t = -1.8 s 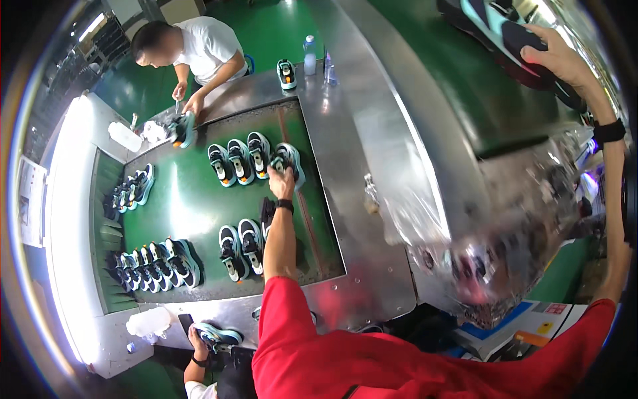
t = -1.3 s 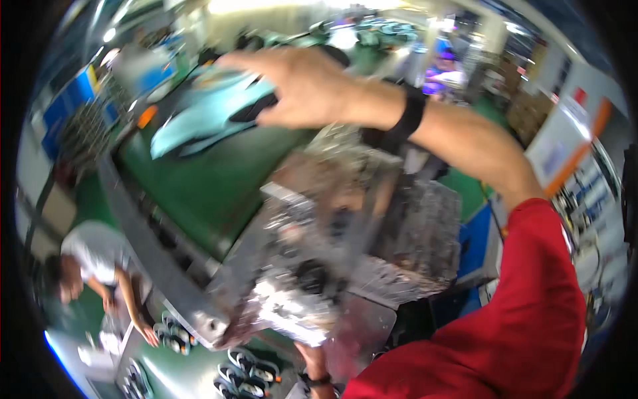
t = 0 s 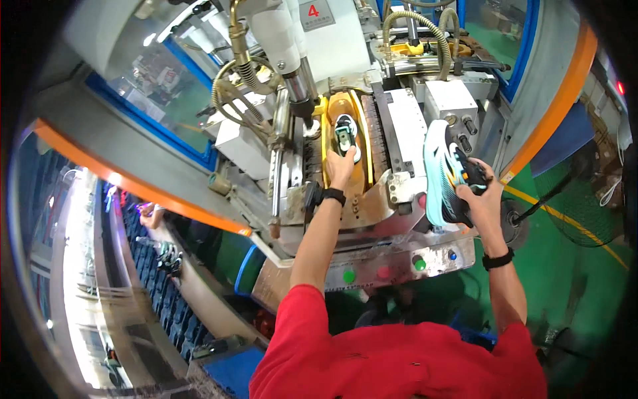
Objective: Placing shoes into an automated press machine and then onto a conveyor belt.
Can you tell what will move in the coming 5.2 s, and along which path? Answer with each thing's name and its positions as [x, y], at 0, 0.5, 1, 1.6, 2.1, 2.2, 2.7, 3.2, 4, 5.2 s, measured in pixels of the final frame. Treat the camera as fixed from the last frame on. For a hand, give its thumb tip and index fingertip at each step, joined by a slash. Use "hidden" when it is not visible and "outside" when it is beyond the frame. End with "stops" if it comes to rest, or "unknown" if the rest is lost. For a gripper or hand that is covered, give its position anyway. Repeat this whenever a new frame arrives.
black and turquoise sneaker: [451, 178] [399, 117] [347, 139] [336, 147] hidden hidden hidden hidden hidden hidden
black and turquoise sneaker: [345, 137] [342, 156] [257, 312] [319, 390] outside outside outside outside stops
black and turquoise sneaker: hidden hidden hidden hidden hidden hidden outside hidden [267, 333] [358, 134]
left hand: [355, 149]/[336, 153] [343, 162]/[343, 164] [270, 339]/[266, 332] [331, 389]/[331, 385] outside outside outside outside [286, 322]/[275, 300] [323, 215]/[324, 206]
right hand: [461, 187]/[470, 162] [397, 107]/[412, 95] [343, 131]/[348, 118] [333, 264]/[331, 264] [169, 355]/[163, 359] [150, 381]/[144, 388] outside unknown

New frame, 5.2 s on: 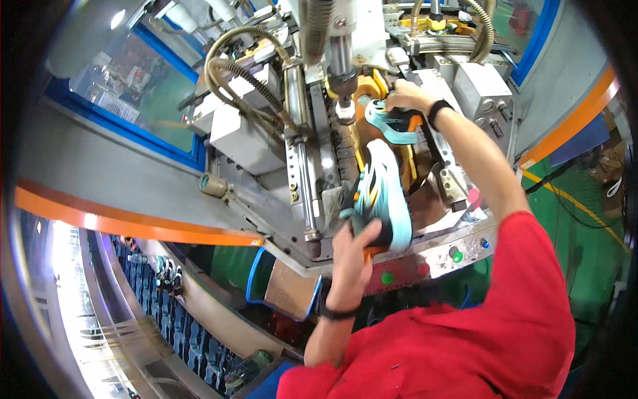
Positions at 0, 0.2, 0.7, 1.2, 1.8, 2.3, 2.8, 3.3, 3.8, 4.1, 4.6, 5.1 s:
black and turquoise sneaker: [393, 122] [369, 127] [370, 146] [370, 146] hidden hidden hidden hidden hidden hidden hidden hidden
black and turquoise sneaker: [382, 198] [333, 275] [350, 350] outside outside outside outside stops
black and turquoise sneaker: hidden hidden hidden hidden hidden outside hidden hidden [551, 216] [531, 174] [403, 116] [359, 140]
black and turquoise sneaker: hidden hidden hidden hidden hidden hidden hidden hidden [420, 127] [373, 121] [382, 191] [324, 350]
left hand: [377, 224]/[371, 211] [344, 313]/[328, 293] [358, 356]/[357, 350] outside outside outside outside outside/[275, 393] [423, 168]/[399, 155] [388, 129]/[355, 119] [377, 206]/[364, 197] [339, 363]/[321, 358]
right hand: [387, 107]/[394, 97] [365, 118]/[372, 104] [363, 263]/[359, 261] [277, 305]/[272, 304] unknown

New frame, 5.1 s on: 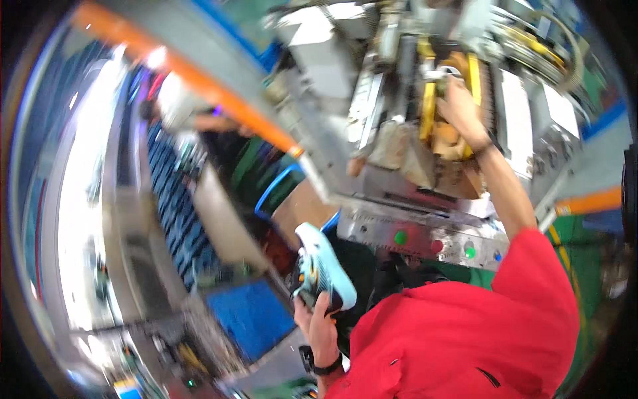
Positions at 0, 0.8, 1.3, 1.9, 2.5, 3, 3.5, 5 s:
black and turquoise sneaker: hidden hidden hidden hidden hidden [573, 205] [489, 100] [315, 345]
black and turquoise sneaker: [448, 88] [429, 196] hidden hidden hidden hidden hidden hidden
black and turquoise sneaker: [321, 271] [303, 374] [287, 395] [270, 398] hidden hidden hidden outside
black and turquoise sneaker: hidden hidden hidden [147, 383] [136, 389] [349, 276] [555, 187] [455, 103]
left hand: [325, 296]/[310, 283] [314, 368]/[308, 368] [291, 390]/[296, 393] [275, 387]/[278, 396] [247, 374]/[239, 359] [340, 291]/[341, 251] [484, 111]/[459, 99] [333, 329]/[330, 324]
right hand: [444, 97]/[449, 82] [269, 234]/[263, 232] [145, 384]/[143, 395] [145, 380]/[144, 383] [151, 390]/[124, 377] [374, 306]/[382, 246] [559, 205]/[572, 188] [393, 216]/[395, 216]

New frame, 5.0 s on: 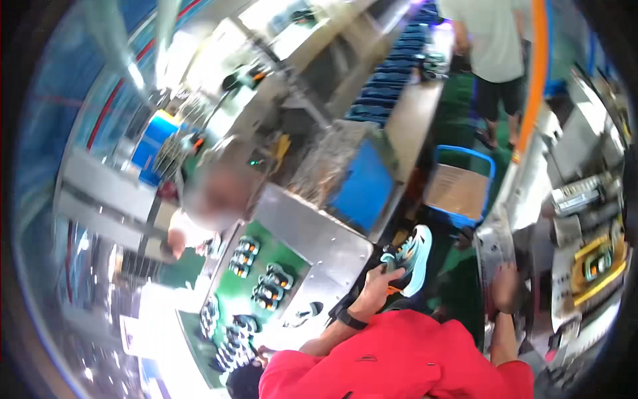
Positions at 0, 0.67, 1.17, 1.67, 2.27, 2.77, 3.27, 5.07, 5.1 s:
black and turquoise sneaker: [407, 261] [282, 257] [247, 241] hidden hidden hidden hidden [251, 239] [251, 239]
black and turquoise sneaker: hidden hidden hidden hidden hidden hidden [607, 270] [296, 271] [296, 270]
black and turquoise sneaker: hidden hidden [269, 59] [235, 92] [289, 163] hidden hidden [576, 270] [576, 270]
left hand: [400, 271]/[400, 266] [292, 263]/[291, 264] [261, 242]/[257, 247] [316, 244]/[321, 236] [365, 171]/[391, 161] [569, 325]/[576, 305] [594, 281]/[601, 252] [322, 276]/[319, 274] [317, 274]/[313, 272]
right hand: [500, 268]/[501, 269] [299, 76]/[301, 62] [268, 55]/[279, 46] [245, 88]/[233, 76] [383, 204]/[418, 155] [553, 364]/[569, 361] unknown

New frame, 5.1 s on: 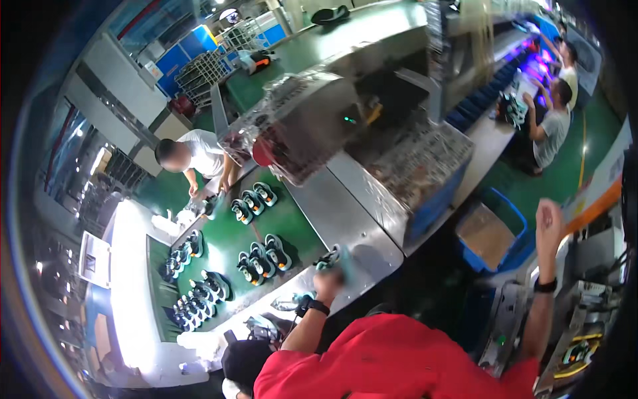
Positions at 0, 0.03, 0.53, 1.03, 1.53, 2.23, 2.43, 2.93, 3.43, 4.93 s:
black and turquoise sneaker: [332, 264] [329, 262] [268, 225] [264, 220] [241, 139] hidden hidden hidden hidden hidden
black and turquoise sneaker: hidden hidden hidden hidden hidden hidden hidden [577, 353] [581, 334] [305, 250]
black and turquoise sneaker: hidden hidden hidden [266, 58] [319, 31] [556, 351] outside hidden [571, 354] hidden
left hand: [342, 271]/[336, 266] [335, 266]/[329, 261] [307, 247]/[289, 248] [304, 252]/[289, 252] [360, 220]/[357, 196] [553, 351]/[565, 328] [557, 379]/[561, 363] [565, 357]/[575, 340] [560, 325]/[564, 316] [305, 253]/[300, 253]
right hand: [540, 219]/[542, 211] [537, 190]/[539, 181] [285, 32]/[276, 24] [248, 58]/[255, 56] [333, 65]/[323, 7] [544, 367]/[555, 362] unknown

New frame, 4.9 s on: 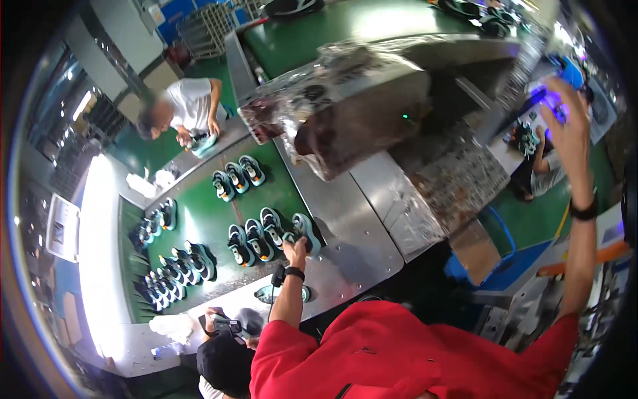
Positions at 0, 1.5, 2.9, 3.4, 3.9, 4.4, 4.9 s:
black and turquoise sneaker: [304, 234] [318, 195] hidden hidden hidden hidden hidden
black and turquoise sneaker: hidden hidden [533, 381] [523, 396] [530, 322] [509, 301] [514, 311]
black and turquoise sneaker: hidden [501, 69] outside hidden [535, 388] [540, 398] [540, 398]
left hand: [303, 239]/[297, 236] [407, 215]/[418, 215] [524, 387]/[523, 381] [524, 394]/[523, 393] [529, 323]/[530, 312] [508, 303]/[502, 299] [512, 314]/[509, 310]
right hand: [550, 101]/[548, 82] [550, 60]/[550, 38] outside unknown

